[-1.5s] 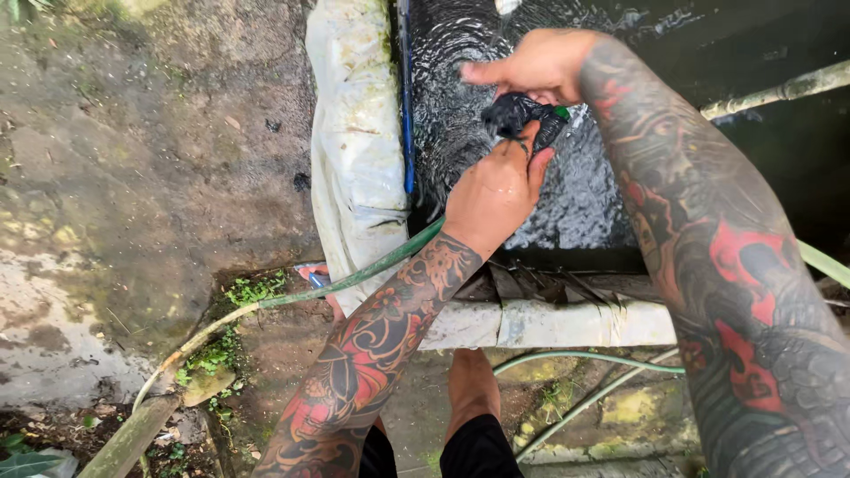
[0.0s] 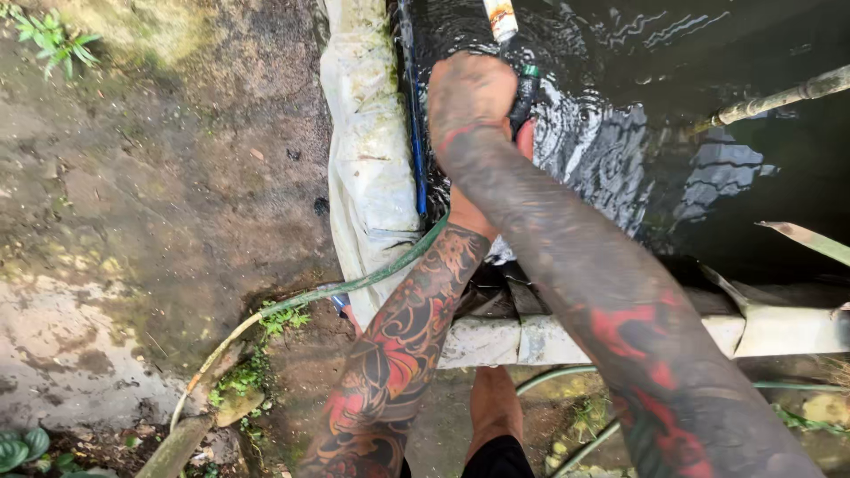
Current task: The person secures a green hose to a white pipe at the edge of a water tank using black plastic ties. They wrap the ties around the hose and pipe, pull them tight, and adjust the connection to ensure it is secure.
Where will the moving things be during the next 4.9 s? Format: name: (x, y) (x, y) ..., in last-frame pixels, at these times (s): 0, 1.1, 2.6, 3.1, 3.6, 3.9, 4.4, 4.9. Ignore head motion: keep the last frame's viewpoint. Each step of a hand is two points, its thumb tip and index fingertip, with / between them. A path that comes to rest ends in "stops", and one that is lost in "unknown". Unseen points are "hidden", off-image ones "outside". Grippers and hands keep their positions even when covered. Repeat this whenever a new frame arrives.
green hose with black-wrapped end: (418, 248) (463, 185) (457, 201) (454, 208) (461, 206) (449, 200) (455, 193) (419, 215)
white pipe: (501, 19) (501, 19) (501, 19) (493, 25) (486, 32) (482, 36) (484, 22) outside
left hand: (526, 149)/(520, 126) (510, 111)/(517, 95) (490, 34)/(479, 44) unknown
right hand: (469, 118)/(479, 110) (509, 79)/(503, 73) (530, 73)/(510, 81) (515, 60)/(497, 75) (501, 47)/(487, 67) (498, 45)/(485, 62) (558, 51)/(512, 43) (560, 175)/(538, 175)

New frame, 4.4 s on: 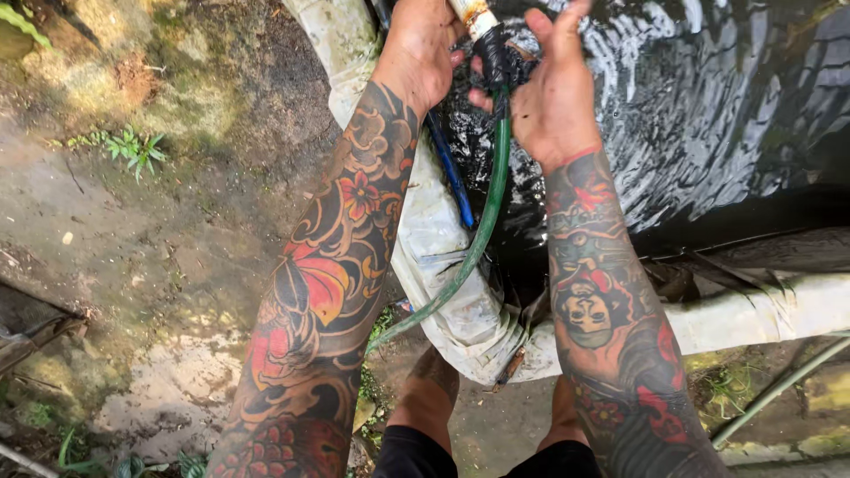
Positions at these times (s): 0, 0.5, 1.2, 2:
green hose with black-wrapped end: (493, 206) (466, 228) stops
white pipe: (473, 13) outside stops
left hand: outside (396, 118)/(384, 97) (625, 182)/(667, 183) outside
right hand: (576, 10)/(520, 14) (621, 145)/(594, 147) (697, 212)/(666, 206) unknown

